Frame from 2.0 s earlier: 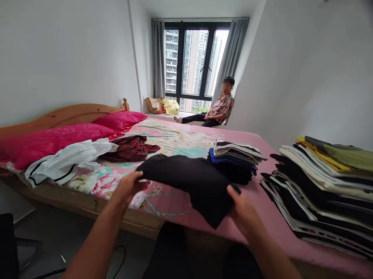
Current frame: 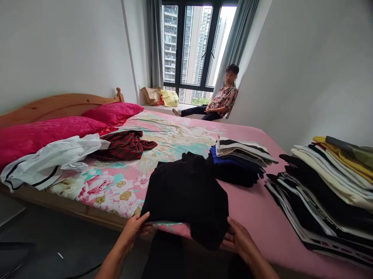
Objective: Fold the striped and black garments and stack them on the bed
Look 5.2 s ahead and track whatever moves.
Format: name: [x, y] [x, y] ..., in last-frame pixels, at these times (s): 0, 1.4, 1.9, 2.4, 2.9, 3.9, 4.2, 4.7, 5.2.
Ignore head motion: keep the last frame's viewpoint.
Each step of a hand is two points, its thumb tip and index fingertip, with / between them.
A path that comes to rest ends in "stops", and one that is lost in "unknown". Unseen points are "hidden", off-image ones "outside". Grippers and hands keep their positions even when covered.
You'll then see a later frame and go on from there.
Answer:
black garment: [186, 195] [209, 222] [198, 214] [171, 204] [182, 201] [186, 210] [188, 212] [188, 209] [191, 195]
left hand: [152, 211]/[150, 216] [170, 255]/[170, 250] unknown
right hand: [225, 216]/[223, 219] [247, 210]/[247, 213] [175, 179]/[174, 178] [169, 157]/[169, 153] [219, 198]/[222, 190] [219, 264]/[211, 251] [218, 266]/[212, 253] [221, 237]/[223, 259] [236, 218]/[235, 217]

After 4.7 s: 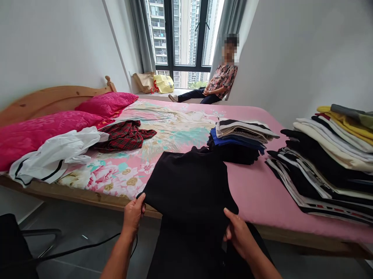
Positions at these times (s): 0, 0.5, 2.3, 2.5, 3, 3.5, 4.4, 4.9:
black garment: [191, 188] [193, 175] [190, 176] [192, 179] [191, 182] [194, 180] stops
left hand: [145, 193]/[143, 207] [150, 182]/[148, 183] [153, 183]/[143, 187] [153, 189]/[143, 192] [152, 189]/[141, 197] [156, 185]/[160, 180] [200, 196]/[203, 186] [202, 184]/[203, 171]
right hand: [223, 208]/[225, 225] [236, 191]/[236, 191] [230, 198]/[231, 201] [235, 205]/[236, 209] [234, 209]/[237, 216] [231, 201]/[225, 190] [225, 180]/[224, 178] [242, 222]/[242, 215]

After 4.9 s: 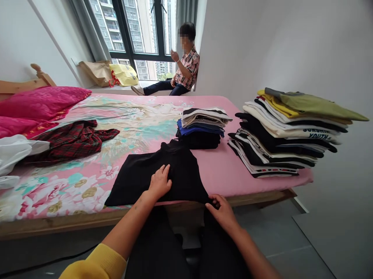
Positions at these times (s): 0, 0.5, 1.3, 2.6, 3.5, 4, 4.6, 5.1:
black garment: [160, 175] [160, 174] [160, 173] [160, 178] [157, 179] [156, 182] [155, 183] [160, 181]
left hand: [171, 178]/[170, 165] [173, 166]/[171, 164] [164, 182]/[164, 169] [116, 190]/[113, 194] [133, 172]/[140, 164] [134, 156]/[135, 158] [133, 156]/[132, 157] [138, 162]/[143, 160]
right hand: [208, 204]/[209, 198] [207, 201]/[205, 196] [199, 182]/[198, 180] [184, 213]/[176, 199] [168, 166]/[164, 166] [167, 149]/[159, 147] [164, 149]/[165, 148] [164, 150]/[165, 146]

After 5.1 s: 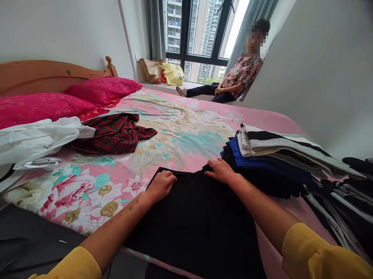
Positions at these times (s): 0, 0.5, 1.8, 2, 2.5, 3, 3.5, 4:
black garment: [195, 221] [192, 229] [191, 237] [192, 239] [183, 225] [192, 216] [195, 216] [197, 214]
left hand: [173, 182]/[178, 180] [156, 183]/[163, 183] [151, 202]/[157, 196] [153, 187]/[156, 186] [163, 164]/[161, 167] [166, 163]/[162, 168] stops
right hand: [206, 172]/[207, 167] [222, 196]/[219, 193] [227, 218]/[220, 210] [232, 196]/[226, 191] [218, 191]/[214, 183] [263, 222]/[255, 220] [249, 194]/[248, 197] [263, 250]/[272, 269]

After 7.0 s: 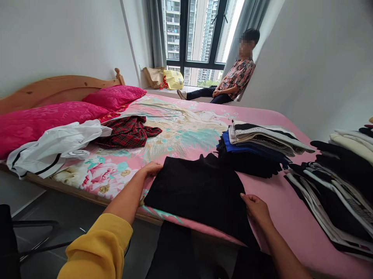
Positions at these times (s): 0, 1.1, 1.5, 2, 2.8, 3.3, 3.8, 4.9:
black garment: [198, 194] [200, 192] [200, 191] [201, 193] [204, 190] [208, 188] [209, 188] [217, 201]
left hand: [167, 169]/[159, 170] [165, 167]/[160, 170] [166, 173]/[160, 174] [165, 177]/[158, 180] [203, 192]/[199, 181] [227, 182]/[222, 179] [221, 178]/[214, 175] [231, 267]/[232, 251]
right hand: [241, 193]/[243, 201] [244, 195]/[249, 203] [242, 194]/[247, 204] [242, 195]/[248, 206] [252, 235]/[254, 227] [263, 253]/[259, 232] [259, 231]/[261, 237] [254, 271]/[240, 248]

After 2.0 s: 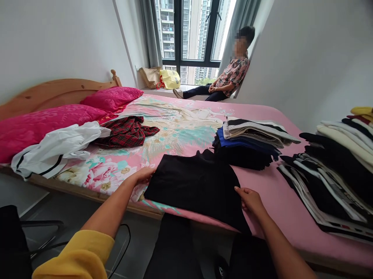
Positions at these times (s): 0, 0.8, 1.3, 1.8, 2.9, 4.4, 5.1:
black garment: [197, 186] [199, 183] [202, 181] [203, 181] [208, 190] [240, 193] [221, 221]
left hand: [163, 173]/[157, 176] [198, 184]/[194, 174] [220, 174]/[215, 172] [214, 171]/[209, 169] [220, 245]/[221, 232] [160, 168]/[162, 159] [51, 55]/[91, 78]
right hand: [235, 186]/[241, 196] [244, 221]/[246, 215] [253, 236]/[250, 218] [249, 217]/[251, 223] [240, 247]/[227, 228] [345, 188]/[323, 175] unknown

